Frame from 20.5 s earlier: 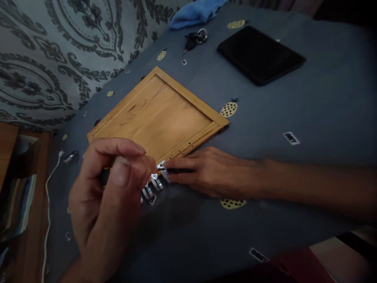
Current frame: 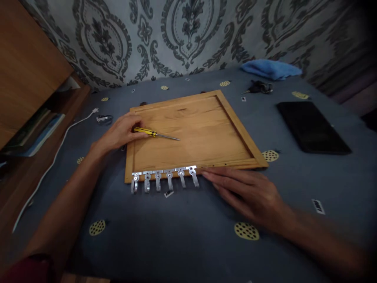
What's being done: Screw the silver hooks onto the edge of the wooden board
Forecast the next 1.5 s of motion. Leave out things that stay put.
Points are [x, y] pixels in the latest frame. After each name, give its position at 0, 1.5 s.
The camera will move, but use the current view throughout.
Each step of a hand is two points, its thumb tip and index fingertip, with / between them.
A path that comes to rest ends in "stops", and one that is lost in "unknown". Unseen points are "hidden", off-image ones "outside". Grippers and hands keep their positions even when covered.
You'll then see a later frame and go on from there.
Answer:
left hand: [151, 135]/[142, 132] [94, 106]/[95, 102]
right hand: [219, 183]/[202, 176] [183, 138]/[179, 138]

